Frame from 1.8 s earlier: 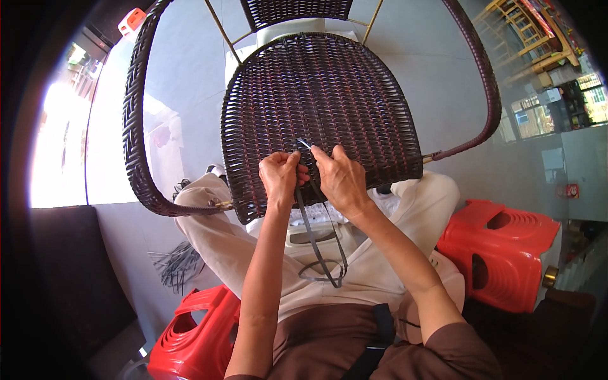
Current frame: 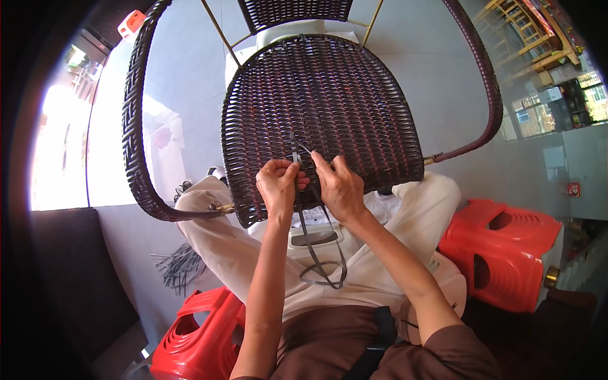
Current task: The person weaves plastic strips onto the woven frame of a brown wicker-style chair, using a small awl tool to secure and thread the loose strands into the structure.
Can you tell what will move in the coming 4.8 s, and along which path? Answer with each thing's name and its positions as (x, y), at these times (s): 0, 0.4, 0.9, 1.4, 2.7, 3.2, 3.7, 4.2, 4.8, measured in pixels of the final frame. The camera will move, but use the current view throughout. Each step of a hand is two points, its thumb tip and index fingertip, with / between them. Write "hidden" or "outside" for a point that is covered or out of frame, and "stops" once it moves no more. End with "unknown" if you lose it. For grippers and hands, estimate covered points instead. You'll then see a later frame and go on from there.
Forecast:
yellow-and-black handled screwdriver (awl): (308, 150) (296, 120) (299, 107) (366, 1) (306, 82) (298, 96) (306, 81) (344, 92) (390, 109)
long gray plastic weaving strip: (307, 237) (312, 234) (298, 232) (292, 137) (295, 194) (294, 197) (290, 197) (293, 195) (301, 186)
left hand: (296, 162)/(294, 165) (299, 157)/(296, 163) (300, 170)/(293, 167) (294, 198)/(298, 203) (308, 328)/(301, 331) (314, 333)/(310, 332) (298, 321)/(304, 309) (306, 229)/(315, 229) (306, 229)/(315, 226)
right hand: (325, 173)/(316, 153) (300, 135)/(304, 129) (296, 121)/(302, 118) (349, 4)/(353, 6) (295, 96)/(304, 99) (288, 115)/(295, 110) (296, 99)/(298, 101) outside (385, 109)/(408, 90)

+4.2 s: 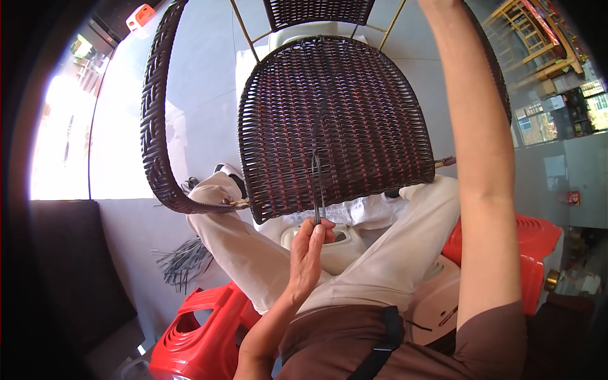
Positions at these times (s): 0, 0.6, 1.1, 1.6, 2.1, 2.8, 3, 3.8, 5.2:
yellow-and-black handled screwdriver (awl): (363, 94) (407, 111) (382, 133) (386, 126) stops
long gray plastic weaving strip: (317, 190) (317, 184) (316, 188) (308, 203) (295, 113) (314, 102) (307, 105) (319, 133) (316, 186)
left hand: (323, 226)/(330, 226) (322, 227)/(329, 224) (309, 227)/(323, 221) (306, 228)/(315, 218) (287, 112)/(287, 87) (311, 103)/(310, 76) (297, 98)/(301, 82) (299, 118)/(303, 108) (308, 219)/(318, 224)
right hand: outside (401, 112)/(423, 95) (389, 158)/(387, 134) (369, 159)/(366, 147) (344, 168)/(340, 163) (310, 143)/(316, 141) (308, 149)/(311, 147) (332, 138)/(331, 138) (328, 219)/(326, 212)

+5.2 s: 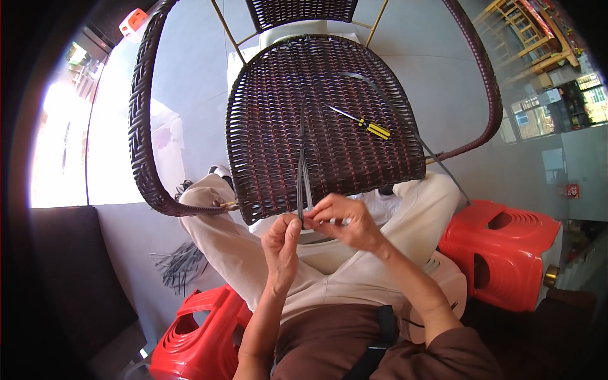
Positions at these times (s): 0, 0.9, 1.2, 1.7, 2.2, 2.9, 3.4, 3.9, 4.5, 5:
long gray plastic weaving strip: (302, 185) (304, 184) (306, 181) (297, 94) (300, 112) (299, 82) (292, 93) stops
left hand: (295, 218)/(306, 224) (299, 232)/(307, 240) (301, 233)/(309, 240) (311, 181)/(316, 177) (307, 162)/(308, 165) (309, 155)/(303, 158) (301, 156)/(295, 151) (302, 152)/(297, 154) (285, 168)/(288, 155) (297, 170)/(301, 147)
right hand: (316, 219)/(314, 212) (305, 99)/(294, 99) (302, 116)/(302, 120) (295, 11)/(299, 19) (307, 98)/(309, 99) (293, 94)/(298, 95) (283, 75)/(287, 76) (279, 71)/(283, 72) (280, 62)/(284, 63) (282, 68)/(285, 70)

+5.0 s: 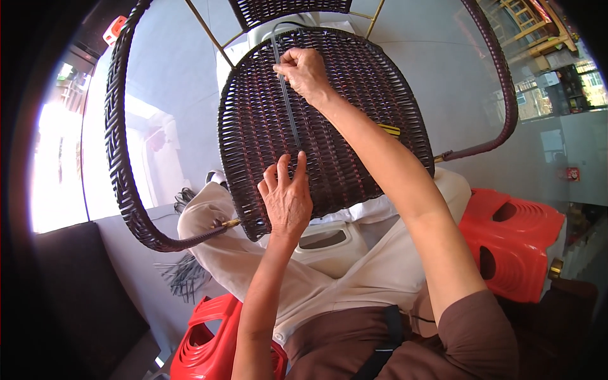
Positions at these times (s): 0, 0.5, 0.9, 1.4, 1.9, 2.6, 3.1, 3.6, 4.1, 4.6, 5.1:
yellow-and-black handled screwdriver (awl): (386, 128) (386, 128) (386, 128) (386, 128) (386, 128) (386, 128) (386, 128) (386, 128) (386, 128) (377, 131) (329, 156)
long gray plastic weaving strip: (285, 95) (260, 87) (275, 201) (165, 114) (208, 140) (331, 221) (350, 265) (346, 263) (324, 245) (327, 228) (330, 226)
left hand: (300, 179)/(301, 154) (246, 161)/(243, 143) (245, 163)/(258, 153) unknown
right hand: (274, 67)/(277, 69) (263, 101)/(270, 106) (308, 242)/(314, 239) (313, 243)/(317, 240) (326, 235)/(321, 232) (340, 175)/(321, 179) (321, 198)/(310, 216) (303, 146)/(317, 137) (311, 190)/(314, 187) (367, 155)/(370, 139) (342, 157)/(339, 148)

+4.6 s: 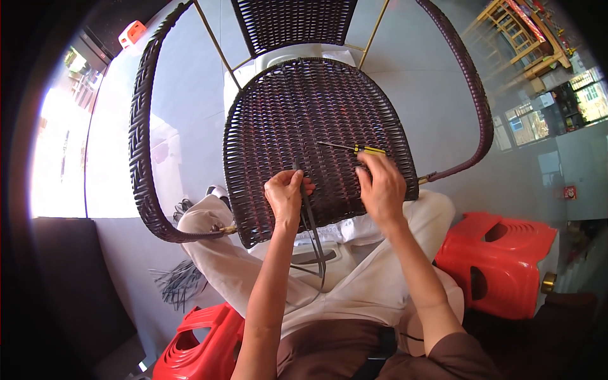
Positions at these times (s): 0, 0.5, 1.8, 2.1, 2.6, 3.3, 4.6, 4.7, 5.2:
yellow-and-black handled screwdriver (awl): (356, 148) (320, 168) (309, 175) (310, 174) (310, 173) (313, 168) stops
long gray plastic weaving strip: (317, 242) (320, 240) (318, 243) (310, 243) (301, 247) (316, 238) (311, 235) (311, 236) (305, 240)
left hand: (301, 170)/(304, 173) (296, 171)/(301, 176) (294, 171)/(300, 177) (292, 168)/(298, 174) (290, 163)/(295, 170) (295, 165)/(299, 171) (294, 160)/(296, 166) (294, 158)/(295, 166) (293, 168)/(293, 172)
right hand: (355, 175)/(358, 161) (333, 176)/(331, 168) (318, 188)/(316, 173) (320, 188)/(317, 173) (320, 189)/(317, 173) (323, 181)/(320, 169) (319, 183)/(315, 168) stops

